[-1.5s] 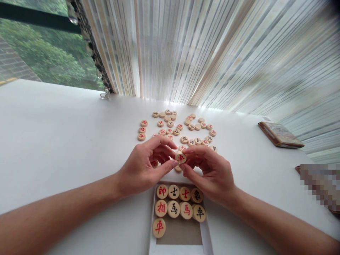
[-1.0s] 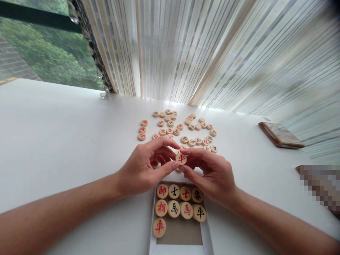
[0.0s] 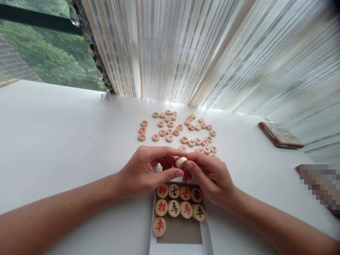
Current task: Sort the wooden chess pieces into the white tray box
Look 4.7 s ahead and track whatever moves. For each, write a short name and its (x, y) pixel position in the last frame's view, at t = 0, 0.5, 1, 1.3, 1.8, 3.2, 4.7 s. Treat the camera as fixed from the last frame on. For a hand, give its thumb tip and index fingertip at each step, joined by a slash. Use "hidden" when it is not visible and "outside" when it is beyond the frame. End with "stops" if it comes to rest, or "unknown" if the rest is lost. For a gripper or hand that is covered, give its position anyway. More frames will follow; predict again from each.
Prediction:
wooden chess piece with red 車 character: (181, 162) (181, 162) (181, 165) (182, 171) (183, 171) (184, 174) (182, 165)
left hand: (184, 173)/(191, 158) (184, 171)/(186, 158) (184, 175)/(184, 163) (184, 176)/(186, 168) (185, 178)/(187, 166) (185, 182)/(187, 169) (179, 164)/(181, 167)
right hand: (185, 164)/(176, 166) (185, 165)/(180, 170) (183, 169)/(186, 177) (178, 171)/(188, 181) (185, 167)/(190, 182) (181, 178)/(190, 187) (181, 170)/(180, 164)

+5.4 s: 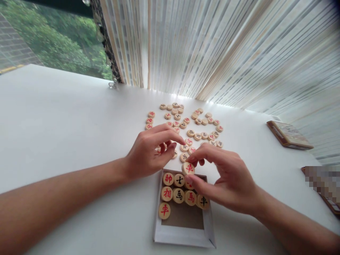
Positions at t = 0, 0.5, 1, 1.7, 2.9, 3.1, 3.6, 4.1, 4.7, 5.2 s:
wooden chess piece with red 車 character: (188, 169) (168, 216) (166, 212) stops
left hand: (175, 145)/(185, 147) (174, 146)/(184, 149) (174, 146)/(185, 150) (174, 146)/(186, 151) (167, 132)/(174, 134) (169, 136)/(174, 136) (169, 139)/(174, 140) (172, 142)/(175, 143) (172, 142)/(175, 144) (169, 139)/(174, 139)
right hand: (186, 173)/(190, 168) (168, 225)/(169, 215) (165, 222)/(165, 215) (165, 220)/(164, 215) (207, 132)/(204, 139) (207, 133)/(204, 139) (205, 134)/(202, 141) (203, 135)/(202, 143) (202, 135)/(201, 145) (222, 125)/(202, 136)

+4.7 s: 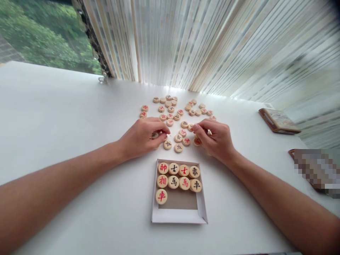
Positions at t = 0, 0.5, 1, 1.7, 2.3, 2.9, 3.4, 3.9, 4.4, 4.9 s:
wooden chess piece with black 炮 character: (184, 125) (184, 125) (184, 125) (185, 128) (184, 129) (179, 140) (177, 141) (177, 142) (178, 139) (178, 139)
left hand: (165, 135)/(168, 136) (162, 132)/(168, 132) (159, 125)/(165, 124) (160, 126)/(166, 125) (166, 131)/(169, 131) (177, 143)/(173, 147) (175, 140)/(175, 148) (178, 144)/(180, 148) (174, 144)/(177, 146) (181, 150)/(183, 136)
right hand: (194, 126)/(194, 136) (212, 115)/(194, 128) (197, 120)/(195, 120) (183, 130)/(183, 128) (184, 133)/(182, 129) (180, 140)/(179, 130) (180, 144)/(178, 139) (177, 151)/(180, 141) (181, 138)/(179, 134) (181, 136)/(180, 138)

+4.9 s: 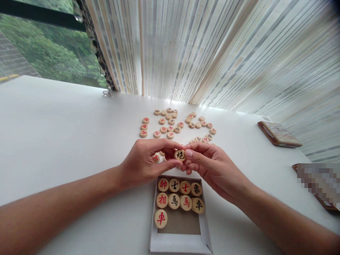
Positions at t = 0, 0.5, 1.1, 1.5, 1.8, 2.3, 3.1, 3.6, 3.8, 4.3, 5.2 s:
wooden chess piece with black 炮 character: (180, 155) (183, 163) (181, 159) (183, 157) (185, 164) (185, 165) (184, 166) (183, 161) (183, 158) (182, 154) (183, 155)
left hand: (183, 166)/(185, 151) (183, 169)/(186, 159) (186, 169)/(186, 155) (183, 165)/(188, 153) (183, 168)/(190, 160) (185, 172)/(189, 162) (184, 173)/(187, 165) (184, 170)/(186, 157) (182, 164)/(186, 154) (180, 161)/(182, 149) (183, 162)/(186, 150)
right hand: (183, 152)/(181, 154) (176, 174)/(182, 165) (183, 160)/(179, 162) (181, 168)/(179, 159) (179, 175)/(182, 166) (180, 174)/(182, 169) (179, 178)/(181, 171) (184, 170)/(177, 157) (185, 168)/(179, 152) (187, 162)/(185, 152) (185, 162)/(183, 152)

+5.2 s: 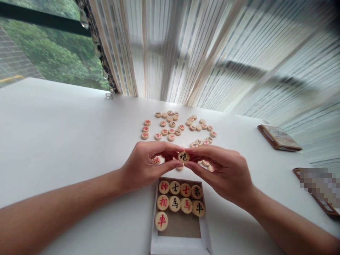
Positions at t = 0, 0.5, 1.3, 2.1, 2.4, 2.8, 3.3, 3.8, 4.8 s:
left hand: (184, 164)/(187, 153) (185, 165)/(187, 154) (184, 166)/(185, 155) (184, 166)/(185, 154) (184, 166)/(185, 154) (185, 169)/(186, 160) (184, 169)/(187, 160) (187, 169)/(187, 159) (185, 168)/(187, 157)
right hand: (186, 164)/(184, 155) (185, 165)/(185, 155) (184, 166)/(183, 155) (184, 169)/(184, 156) (182, 174)/(183, 156) (179, 176)/(181, 162) (183, 164)/(177, 162) (182, 177)/(175, 160) (182, 173)/(174, 156)

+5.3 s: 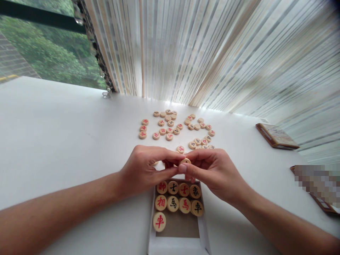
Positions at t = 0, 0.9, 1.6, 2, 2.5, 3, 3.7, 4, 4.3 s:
wooden chess piece with black 炮 character: (185, 164) (183, 164) (183, 160) (183, 160) (183, 160) (182, 157) (185, 168) (184, 165) (183, 163)
right hand: (176, 175)/(175, 165) (181, 172)/(172, 162) (182, 173)/(174, 152) (182, 173)/(177, 154) (182, 172)/(186, 158) (181, 167)/(178, 164) (175, 180)/(184, 175) (181, 164)/(185, 178) (177, 176)/(182, 172)

